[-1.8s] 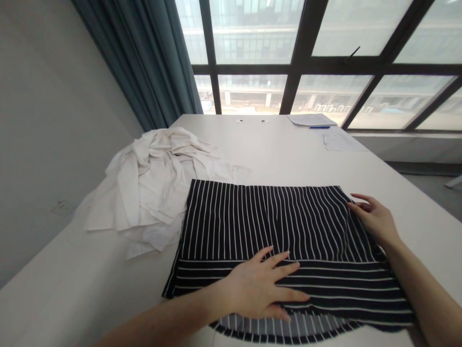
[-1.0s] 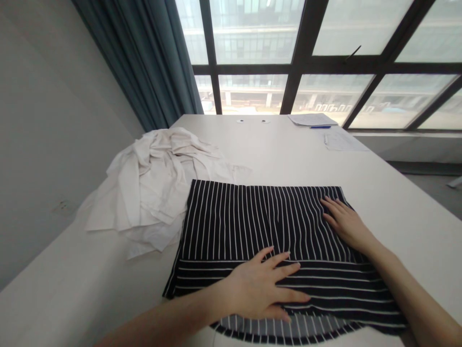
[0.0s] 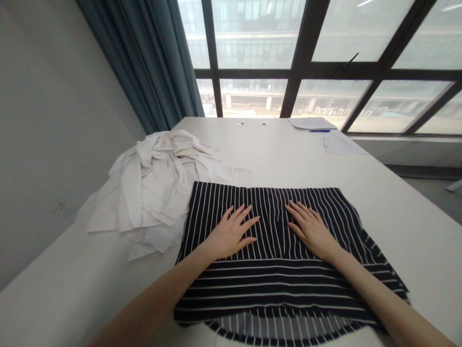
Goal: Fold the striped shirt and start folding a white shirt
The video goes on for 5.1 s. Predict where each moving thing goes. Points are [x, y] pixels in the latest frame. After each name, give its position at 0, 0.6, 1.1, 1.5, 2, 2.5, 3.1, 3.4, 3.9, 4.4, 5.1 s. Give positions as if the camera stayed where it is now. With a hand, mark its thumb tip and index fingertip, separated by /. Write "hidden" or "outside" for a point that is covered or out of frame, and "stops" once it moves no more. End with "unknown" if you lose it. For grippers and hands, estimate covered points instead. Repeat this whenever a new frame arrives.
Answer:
left hand: [256, 239]/[260, 217] [269, 265]/[280, 253] [271, 266]/[281, 255] [271, 267]/[281, 256] [271, 270]/[285, 256] [272, 275]/[286, 264] [272, 278]/[286, 265] unknown
right hand: [288, 224]/[284, 206] [296, 229]/[282, 225] [280, 233]/[267, 218] [270, 211]/[262, 198] [306, 223]/[293, 222] [299, 230]/[290, 213] [285, 220]/[277, 211] [284, 205]/[278, 193] [292, 208]/[289, 196] [332, 201]/[333, 192] [340, 205]/[351, 197]

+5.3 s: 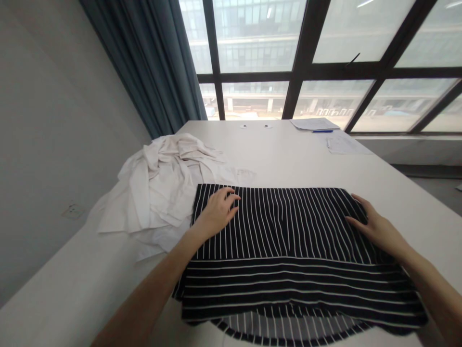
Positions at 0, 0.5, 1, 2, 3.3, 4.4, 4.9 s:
black shirt with white stripes: [289, 254] [313, 255] [326, 256] [277, 259] [270, 253] [304, 262] [310, 263]
left hand: [235, 207]/[238, 200] [255, 238]/[256, 217] [254, 229]/[256, 213] [251, 205]/[250, 186] [231, 202]/[238, 192] [250, 212]/[256, 196] [247, 208]/[256, 199]
right hand: [347, 214]/[351, 197] [374, 221]/[364, 210] [395, 231]/[387, 213] [254, 249]/[240, 227] [280, 316]/[262, 303] [328, 233]/[322, 223] [304, 258]/[294, 233]

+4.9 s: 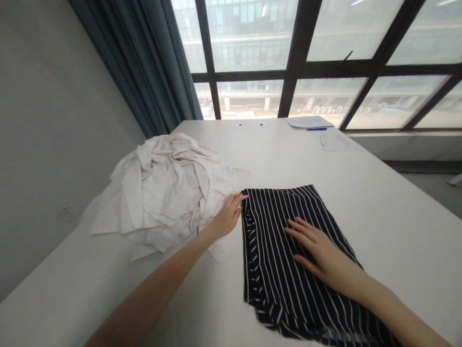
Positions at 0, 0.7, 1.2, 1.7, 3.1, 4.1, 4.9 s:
black shirt with white stripes: [300, 258] [300, 258] [296, 258] [294, 257] [291, 257] stops
left hand: [241, 207]/[250, 198] [251, 198]/[246, 202] [241, 199]/[241, 203] [249, 201]/[245, 206] [248, 198]/[249, 193] [253, 229]/[245, 234] [240, 225]/[243, 222]
right hand: [297, 253]/[287, 229] [279, 291]/[271, 294] [265, 314]/[263, 318] [279, 291]/[278, 300] [285, 286]/[265, 271] [299, 187]/[298, 191] [272, 194]/[264, 193]

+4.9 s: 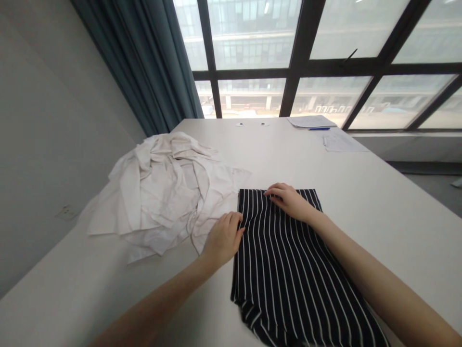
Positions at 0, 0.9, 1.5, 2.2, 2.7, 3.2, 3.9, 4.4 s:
black shirt with white stripes: [292, 260] [289, 261] [290, 261] [288, 252] [287, 239] [283, 238] [284, 241] [287, 240]
left hand: [240, 228]/[243, 224] [235, 225]/[242, 213] [237, 228]/[246, 212] [264, 210]/[261, 193] [263, 199]/[259, 185] [259, 197]/[259, 185] [268, 195]/[259, 182] [268, 201]/[267, 194]
right hand: [273, 196]/[265, 194] [246, 191]/[245, 191] [276, 202]/[272, 197] unknown

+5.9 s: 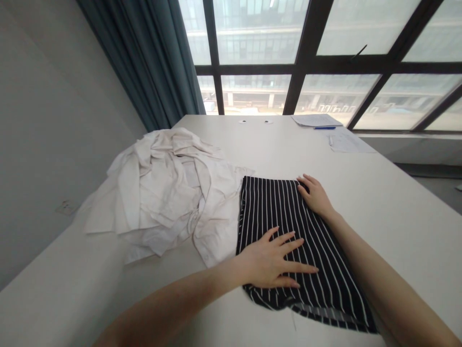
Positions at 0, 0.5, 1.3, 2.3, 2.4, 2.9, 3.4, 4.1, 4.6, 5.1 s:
left hand: [302, 287]/[318, 269] [301, 280]/[314, 262] [297, 265]/[302, 242] [255, 209]/[256, 196] [252, 207]/[256, 196] [244, 200]/[246, 196] [240, 201]/[246, 199] [249, 208]/[256, 198] [248, 179]/[251, 174] [246, 178]/[247, 177]
right hand: [299, 186]/[295, 179] [301, 186]/[296, 182] [302, 187]/[297, 183] [301, 186]/[297, 177] [299, 187]/[292, 181] [283, 199]/[278, 189] [285, 197]/[278, 188] [280, 201]/[271, 189] [279, 202]/[271, 189] [290, 190]/[284, 182]

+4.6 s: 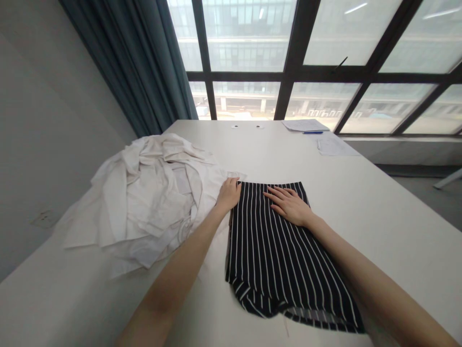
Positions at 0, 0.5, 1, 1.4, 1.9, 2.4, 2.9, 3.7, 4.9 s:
left hand: [240, 185]/[243, 179] [238, 183]/[239, 182] [235, 188]/[240, 180] [249, 190]/[256, 190] [263, 205]/[264, 192] stops
right hand: [271, 206]/[263, 194] [281, 194]/[275, 186] [287, 193]/[283, 185] [286, 194]/[283, 189] [282, 195]/[278, 189] stops

